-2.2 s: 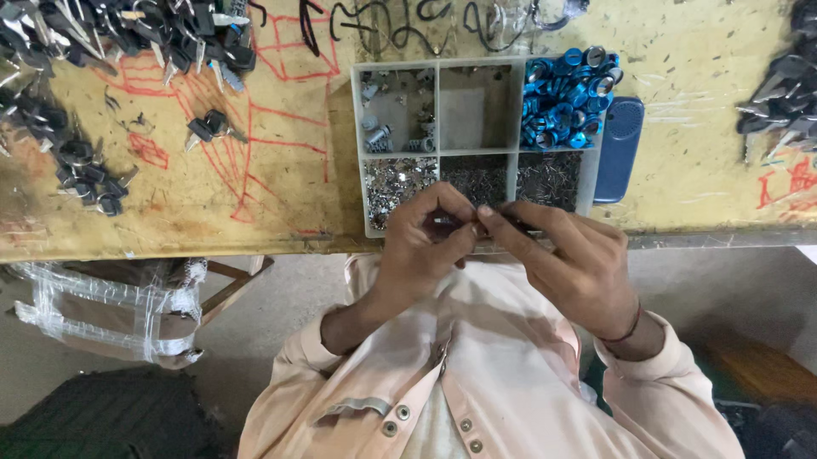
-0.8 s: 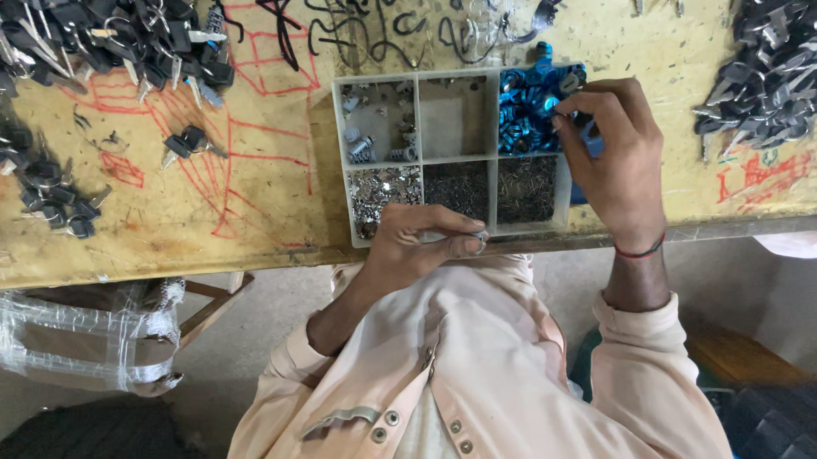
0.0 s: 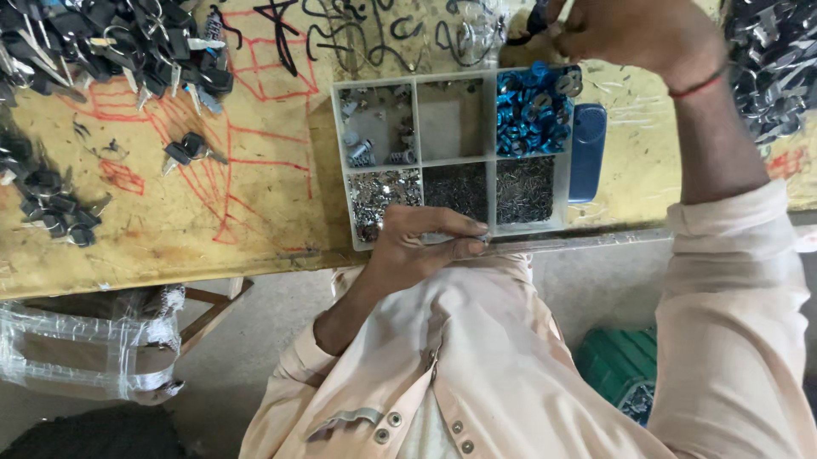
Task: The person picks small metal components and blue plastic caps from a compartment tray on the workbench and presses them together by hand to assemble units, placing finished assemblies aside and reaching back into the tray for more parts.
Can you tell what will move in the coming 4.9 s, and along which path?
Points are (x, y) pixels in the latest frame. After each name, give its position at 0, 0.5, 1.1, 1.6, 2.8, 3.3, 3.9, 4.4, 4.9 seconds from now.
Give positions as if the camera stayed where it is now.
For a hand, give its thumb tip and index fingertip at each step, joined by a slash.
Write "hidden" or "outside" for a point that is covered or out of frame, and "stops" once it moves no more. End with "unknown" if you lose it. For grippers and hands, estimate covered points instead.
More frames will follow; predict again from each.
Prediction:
grey metal lock cylinder: (484, 238) (477, 234) (470, 223) (480, 229) (452, 233) (480, 239) (560, 176) (633, 119) (639, 118)
blue lock cap: hidden hidden (504, 211) (494, 223) (455, 233) (482, 239) hidden hidden (638, 131)
black-headed keys on a ring: hidden hidden hidden hidden hidden (570, 219) (498, 243) (565, 201) (640, 154)
left hand: (475, 248)/(477, 231) (471, 243)/(475, 228) (453, 241)/(470, 226) (461, 256)/(473, 236) (459, 243)/(461, 221) (466, 244)/(483, 220) (474, 259)/(482, 235) (389, 214)/(384, 200) (392, 213)/(388, 204)
right hand: (552, 39)/(557, 26) (544, 156)/(559, 149) (507, 227)/(506, 197) (508, 222)/(499, 213) (721, 114)/(722, 102) (584, 199)/(585, 198) (511, 262)/(463, 224) (596, 156)/(601, 132) (461, 217)/(451, 198)

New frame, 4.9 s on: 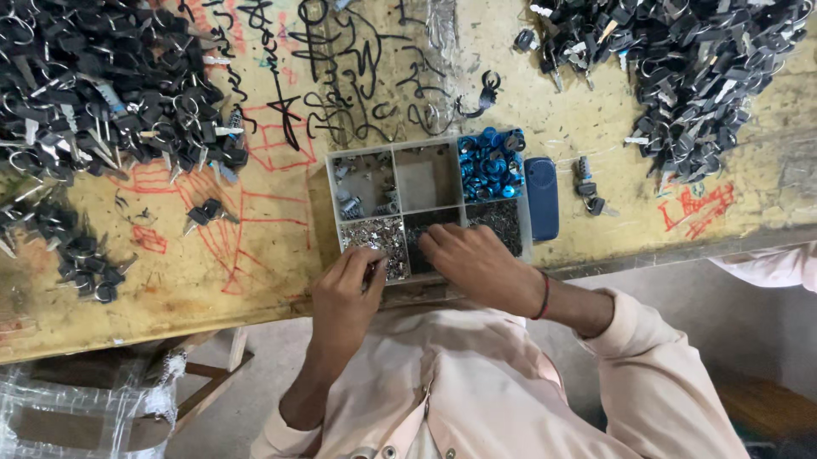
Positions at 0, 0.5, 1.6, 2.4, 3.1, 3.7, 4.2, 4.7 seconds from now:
left hand: (383, 263)/(379, 255) (414, 264)/(416, 247) (433, 263)/(435, 254) (434, 270)/(434, 262) (441, 274)/(444, 267) (436, 285)/(440, 279) (427, 278)/(429, 273) (432, 281)/(434, 275)
right hand: (446, 265)/(436, 248) (434, 258)/(439, 245) (444, 253)/(445, 237) (501, 240)/(503, 234) (458, 280)/(460, 267) (451, 283)/(442, 278) (350, 203)/(349, 185) (383, 172)/(381, 162)

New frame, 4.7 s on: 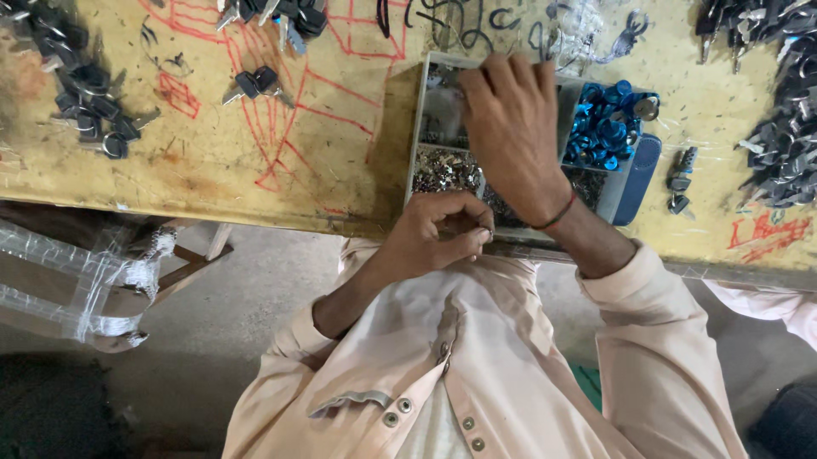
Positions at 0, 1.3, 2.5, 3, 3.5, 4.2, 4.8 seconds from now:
grey metal lock cylinder: (687, 161) (687, 161) (687, 161) (687, 161) (687, 161) (624, 195) (479, 200)
blue lock cap: (683, 172) (683, 172) (683, 172) (683, 172) (683, 172) (587, 191) (492, 209)
black-headed keys on a ring: (678, 194) (678, 194) (678, 194) (678, 194) (678, 194) (633, 219) (507, 226)
grey metal lock cylinder: hidden (511, 232) (512, 239) (521, 236) (514, 252) (529, 231) (474, 238)
blue lock cap: hidden hidden (596, 135) (527, 239) (519, 255) (535, 232) (483, 241)
left hand: (484, 235)/(486, 229) (486, 226)/(487, 225) (502, 250)/(507, 236) (495, 258)/(515, 240) (515, 268)/(534, 239) (517, 238)/(538, 217) (481, 247)/(479, 230)
right hand: (463, 97)/(467, 83) (519, 229)/(513, 212) (586, 151)/(611, 133) (542, 240)/(535, 229) (527, 260)/(533, 214) (611, 216)/(636, 202) (529, 243)/(537, 224)

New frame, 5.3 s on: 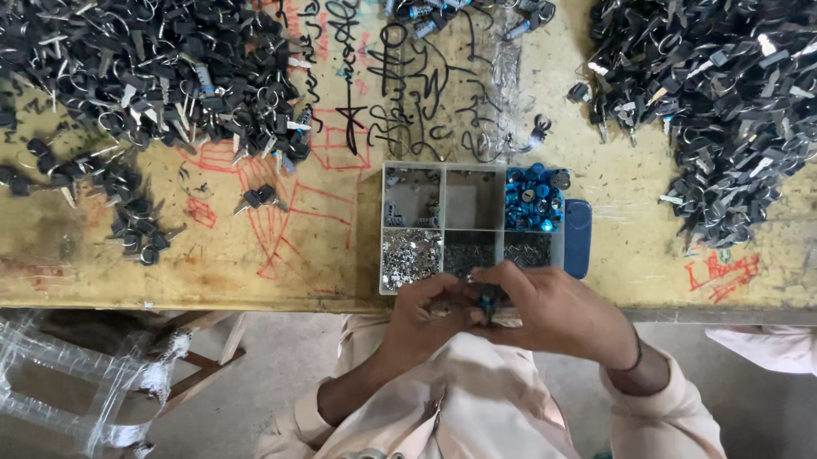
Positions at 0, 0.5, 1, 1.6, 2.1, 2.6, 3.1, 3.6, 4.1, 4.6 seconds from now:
left hand: (476, 317)/(474, 294) (434, 303)/(432, 298) (411, 279)/(408, 271) (426, 271)/(422, 261) (458, 277)/(461, 265) (461, 282)/(464, 268) (455, 287)/(457, 281) (453, 287)/(456, 285) (461, 292)/(462, 287) (461, 280)/(466, 279)
right hand: (478, 334)/(477, 272) (501, 218)/(522, 161) (467, 279)/(472, 269) (464, 277)/(470, 266) (474, 271)/(464, 273) (475, 280)/(469, 277) (473, 285)/(470, 271) (524, 280)/(524, 270) (527, 284)/(530, 276) (493, 288)/(500, 279)

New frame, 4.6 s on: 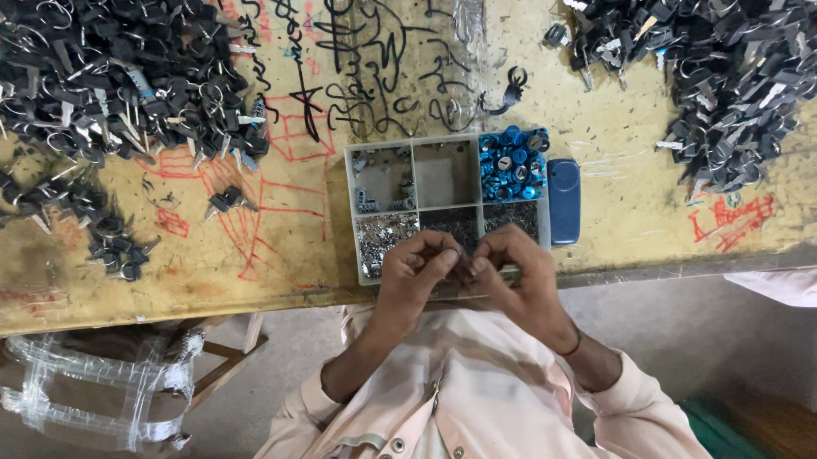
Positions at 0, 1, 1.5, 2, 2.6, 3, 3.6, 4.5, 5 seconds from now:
grey metal lock cylinder: hidden hidden hidden hidden hidden (484, 222) (488, 233) (469, 253) (473, 254)
left hand: (449, 255)/(455, 253) (446, 257)/(449, 253) (459, 260)/(461, 255) (456, 271)/(459, 262) (447, 287)/(451, 284) (447, 245)/(454, 248) (477, 245)/(471, 247) (463, 262)/(464, 249) (460, 266)/(464, 255)
right hand: (483, 260)/(489, 250) (524, 240)/(515, 220) (476, 265)/(496, 246) (476, 270)/(476, 260) (374, 197)/(372, 180) (483, 234)/(472, 204) (498, 231)/(485, 228) (528, 201)/(534, 193) (511, 177)/(516, 167)

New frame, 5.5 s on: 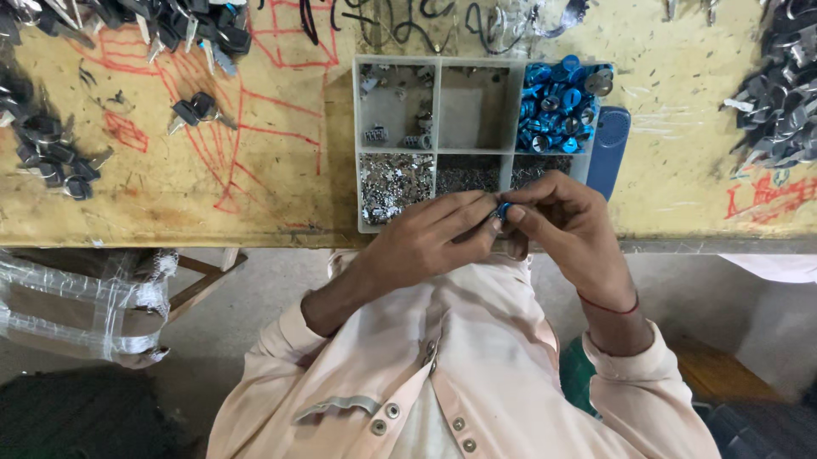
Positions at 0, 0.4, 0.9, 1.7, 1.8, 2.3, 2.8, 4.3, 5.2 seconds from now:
grey metal lock cylinder: (495, 217) (488, 227) (477, 201) (480, 216) (481, 217) (477, 222) (476, 225) (499, 246) hidden
blue lock cap: (504, 210) (497, 226) (485, 200) (488, 216) (489, 216) (484, 222) (484, 225) (508, 246) (493, 250)
black-headed keys on a ring: hidden hidden hidden hidden hidden hidden hidden (536, 210) (523, 248)
left hand: (479, 241)/(485, 230) (488, 239)/(501, 213) (483, 213)/(487, 184) (482, 226)/(492, 202) (485, 228)/(493, 203) (482, 232)/(489, 207) (483, 239)/(492, 213) (492, 250)/(511, 228) (459, 261)/(493, 226)
right hand: (518, 212)/(514, 205) (488, 228)/(498, 194) (764, 142)/(770, 130) outside outside outside outside/(816, 135) (599, 204)/(596, 197) (524, 256)/(536, 213)

